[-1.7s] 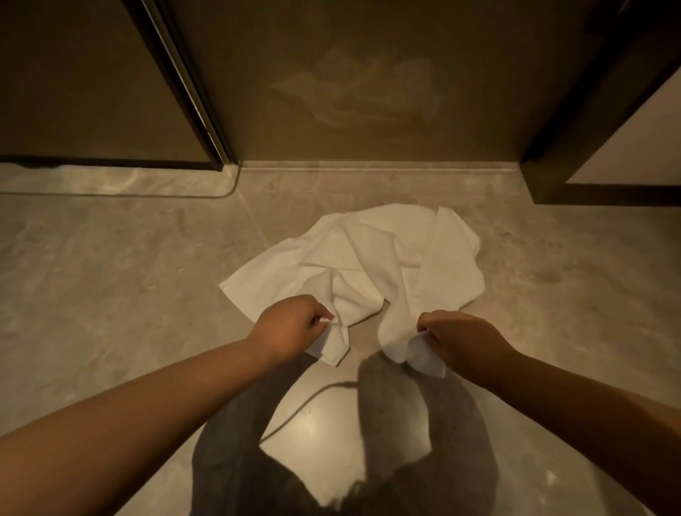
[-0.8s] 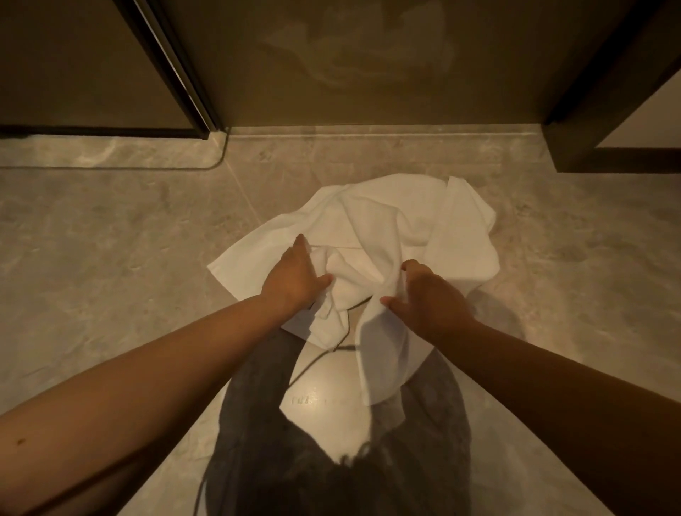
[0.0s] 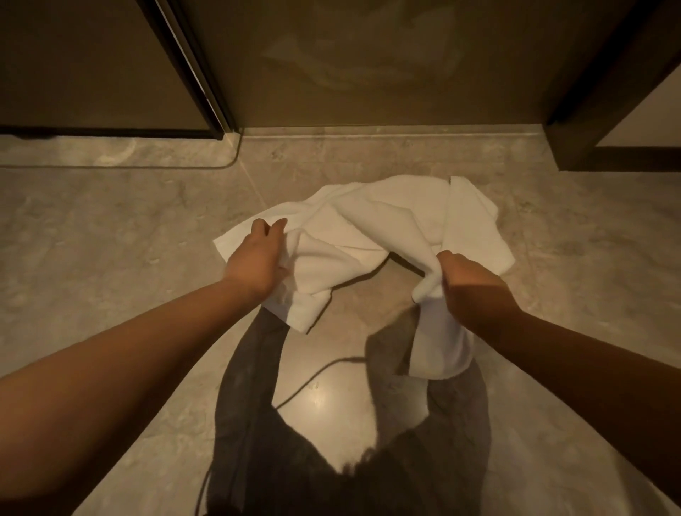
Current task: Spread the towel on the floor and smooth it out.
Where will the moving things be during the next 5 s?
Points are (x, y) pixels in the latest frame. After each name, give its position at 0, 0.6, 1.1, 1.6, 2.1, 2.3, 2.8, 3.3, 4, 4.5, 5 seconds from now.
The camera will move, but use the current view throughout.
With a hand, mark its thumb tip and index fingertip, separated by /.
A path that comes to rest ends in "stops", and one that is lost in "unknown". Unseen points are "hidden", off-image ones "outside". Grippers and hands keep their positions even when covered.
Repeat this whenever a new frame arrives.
white towel: (367, 232) (365, 242) (363, 242) (361, 241) (363, 244) (365, 245) (369, 260) (376, 276) (372, 306) (360, 325) (351, 334)
left hand: (287, 269)/(283, 219) (297, 255)/(287, 250) (296, 298)/(277, 235) (299, 300)/(276, 234) (299, 301)/(287, 261) (294, 293)/(290, 270) (256, 283)/(276, 266) (335, 309)/(349, 263) (333, 371)/(338, 316) (368, 355)/(373, 296) (361, 379)/(362, 314)
right hand: (439, 278)/(436, 267) (440, 298)/(446, 272) (428, 298)/(425, 287) (427, 289)/(429, 284) (437, 280)/(438, 271) (443, 272)/(442, 263) (478, 285)/(469, 273) (453, 311)/(436, 281) (433, 368)/(418, 301) (415, 385)/(392, 337) (455, 312)/(438, 282)

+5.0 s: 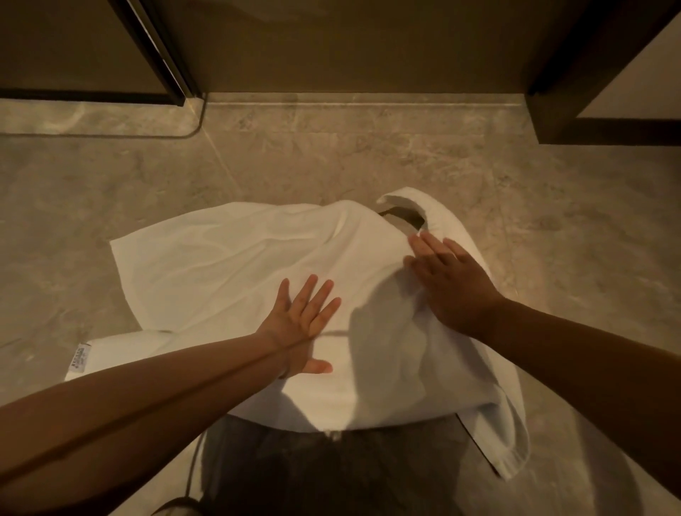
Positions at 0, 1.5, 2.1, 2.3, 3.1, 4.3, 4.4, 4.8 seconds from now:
white towel: (325, 314) (333, 340) (334, 358) (334, 360) (333, 373) (342, 323) (336, 323) (327, 324)
left hand: (335, 359)/(336, 293) (324, 350)/(332, 269) (319, 387)/(327, 299) (332, 365)/(331, 296) (325, 339)/(316, 286) (373, 330)/(379, 282) (381, 356)/(387, 299) (382, 362)/(388, 297)
right hand: (430, 289)/(414, 259) (424, 287)/(440, 241) (442, 284)/(461, 241) (443, 292)/(463, 243) (406, 309)/(427, 260) (427, 299)/(451, 248) (436, 341)/(456, 283) (503, 387)/(525, 320)

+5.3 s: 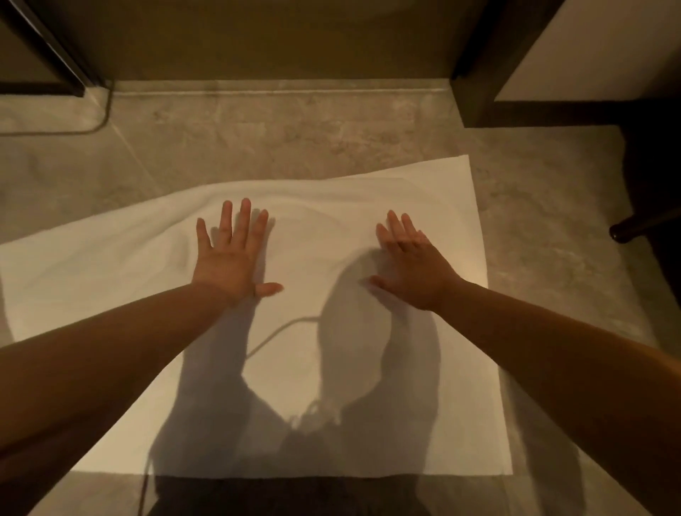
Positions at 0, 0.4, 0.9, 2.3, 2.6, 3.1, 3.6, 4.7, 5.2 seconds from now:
white towel: (271, 321) (274, 323) (278, 323) (288, 311) (290, 313) (289, 305) (274, 294) (286, 285) (288, 289)
left hand: (283, 281)/(258, 208) (273, 283)/(251, 228) (257, 258)/(222, 208) (275, 273)/(269, 210) (275, 274)/(268, 209) (178, 235)/(153, 216) (176, 242)/(157, 200) (188, 234)/(165, 192) (221, 281)/(199, 237)
right hand: (365, 277)/(380, 222) (335, 255)/(345, 196) (345, 253)/(366, 206) (389, 228)/(415, 187) (393, 220)/(423, 181) (278, 259)/(297, 221) (291, 256)/(307, 212) (309, 234)/(331, 193) (355, 269)/(386, 228)

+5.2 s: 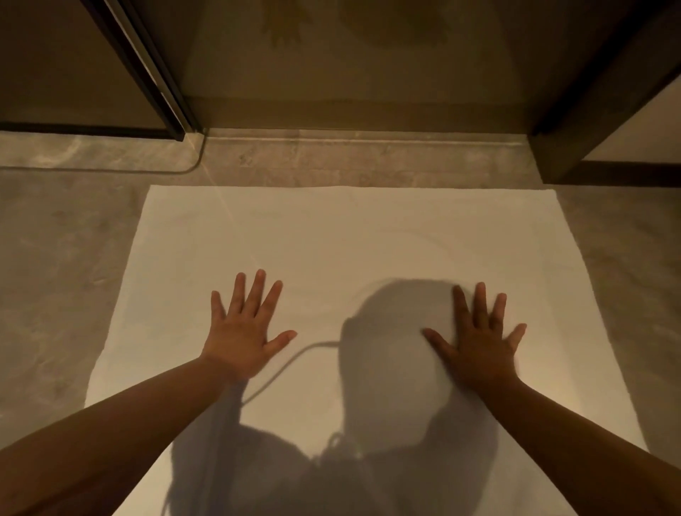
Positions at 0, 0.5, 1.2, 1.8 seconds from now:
white towel: (356, 343) (369, 335) (378, 325) (380, 326)
left hand: (292, 328)/(274, 280) (312, 321)/(294, 273) (312, 312)/(296, 265) (319, 343)/(315, 298)
right hand: (428, 330)/(461, 287) (451, 323)/(481, 280) (449, 318)/(480, 276) (440, 343)/(451, 297)

